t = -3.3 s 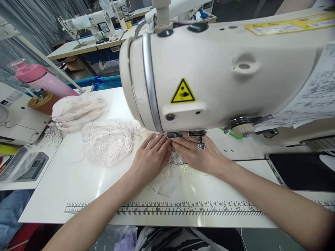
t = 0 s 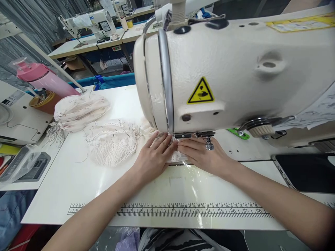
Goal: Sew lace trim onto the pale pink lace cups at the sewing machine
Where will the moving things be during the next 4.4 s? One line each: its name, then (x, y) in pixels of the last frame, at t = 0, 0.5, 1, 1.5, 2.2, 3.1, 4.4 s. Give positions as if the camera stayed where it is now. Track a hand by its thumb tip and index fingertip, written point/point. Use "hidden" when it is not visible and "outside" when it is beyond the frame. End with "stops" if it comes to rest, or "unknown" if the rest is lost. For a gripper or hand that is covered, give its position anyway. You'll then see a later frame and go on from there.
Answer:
pale pink lace cup: (165, 145) (162, 143) (162, 143) (158, 137) (155, 132) (159, 135) (164, 147)
left hand: (169, 154)/(177, 143) (161, 152)/(172, 145) (164, 153)/(171, 142) (170, 154)/(173, 142) (171, 151)/(175, 140) (164, 150)/(171, 146) (159, 159)/(171, 142)

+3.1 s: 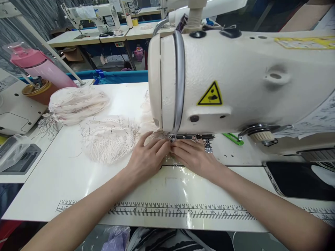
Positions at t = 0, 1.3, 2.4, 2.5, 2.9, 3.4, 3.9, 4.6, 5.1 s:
pale pink lace cup: (158, 135) (162, 146) (167, 148) (168, 149) (168, 148) (155, 136) (155, 133) (152, 129) (150, 125)
left hand: (162, 149)/(169, 146) (157, 158)/(170, 142) (170, 160)/(173, 141) (170, 160)/(173, 141) (171, 160)/(174, 140) (169, 155)/(172, 153) (167, 150)/(169, 148) (166, 150)/(172, 140) (166, 151)/(173, 142)
right hand: (178, 150)/(174, 153) (169, 164)/(168, 167) (185, 154)/(180, 160) (187, 151)/(182, 158) (189, 148)/(186, 154) (181, 153)/(177, 159) unknown

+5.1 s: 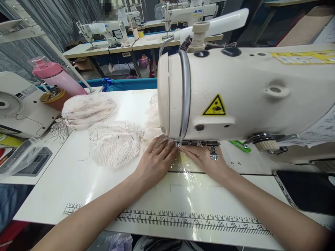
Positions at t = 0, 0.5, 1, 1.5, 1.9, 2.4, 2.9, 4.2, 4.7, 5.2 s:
pale pink lace cup: (116, 144) (116, 144) (116, 144) (116, 144) (116, 144) (116, 144) (119, 142) (176, 190) (173, 181) (174, 178)
left hand: (170, 157)/(177, 148) (171, 156)/(178, 147) (170, 156)/(176, 146) (171, 155)/(175, 145) (170, 155)/(174, 142) (170, 155)/(174, 145) (120, 147)/(120, 149) (179, 176)/(188, 159) (177, 168)/(180, 150) (177, 166)/(181, 149)
right hand: (185, 149)/(178, 146) (184, 148)/(180, 145) (184, 154)/(178, 148) (182, 156)/(178, 146) (182, 157)/(178, 145) (187, 146)/(188, 147) unknown

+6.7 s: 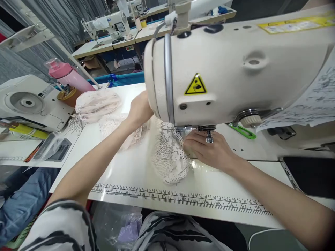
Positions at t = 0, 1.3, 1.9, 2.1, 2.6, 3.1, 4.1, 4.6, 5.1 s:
pale pink lace cup: (170, 153) (169, 143) (168, 140) (168, 139) (168, 138) (166, 136) (167, 135) (165, 132) (163, 130)
left hand: (154, 105)/(154, 101) (171, 150)/(175, 155) (167, 154)/(178, 153) (170, 153)/(179, 150) (169, 151)/(181, 149) (159, 151)/(172, 146) (172, 151)/(179, 138) (174, 149)/(180, 137) (170, 146)/(175, 144)
right hand: (198, 139)/(188, 144) (184, 153)/(181, 155) (186, 152)/(180, 153) (187, 150)/(181, 149) (189, 145)/(182, 147) (183, 150)/(174, 151) (191, 140)/(182, 143) unknown

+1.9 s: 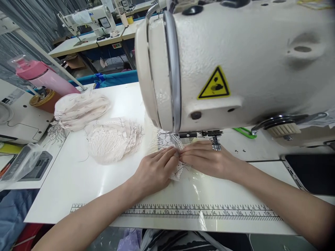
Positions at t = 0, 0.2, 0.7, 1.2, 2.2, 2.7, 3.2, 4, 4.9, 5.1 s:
pale pink lace cup: (166, 146) (167, 146) (166, 145) (164, 142) (165, 141) (162, 138) (160, 135) stops
left hand: (167, 164)/(179, 161) (169, 162)/(180, 158) (169, 160)/(182, 155) (157, 159)/(171, 153) (171, 158)/(178, 143) (174, 155)/(179, 142) (170, 153)/(174, 150) (171, 154)/(176, 141) (176, 154)/(182, 145) (172, 154)/(177, 149)
right hand: (188, 159)/(180, 160) (189, 156)/(182, 157) (190, 152)/(183, 154) (183, 157)/(173, 158) (192, 146)/(182, 148) unknown

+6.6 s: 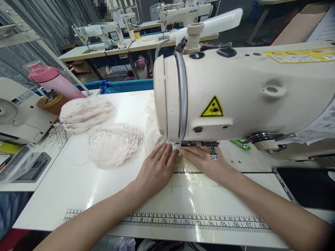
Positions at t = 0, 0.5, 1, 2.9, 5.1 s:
pale pink lace cup: (115, 145) (115, 145) (115, 145) (117, 145) (168, 173)
left hand: (172, 162)/(177, 149) (174, 160)/(177, 148) (171, 162)/(178, 152) (109, 139)/(111, 139) (177, 158)/(179, 147)
right hand: (197, 153)/(180, 150) (187, 156)/(175, 146) (186, 155)/(181, 149) (188, 151)/(183, 147) unknown

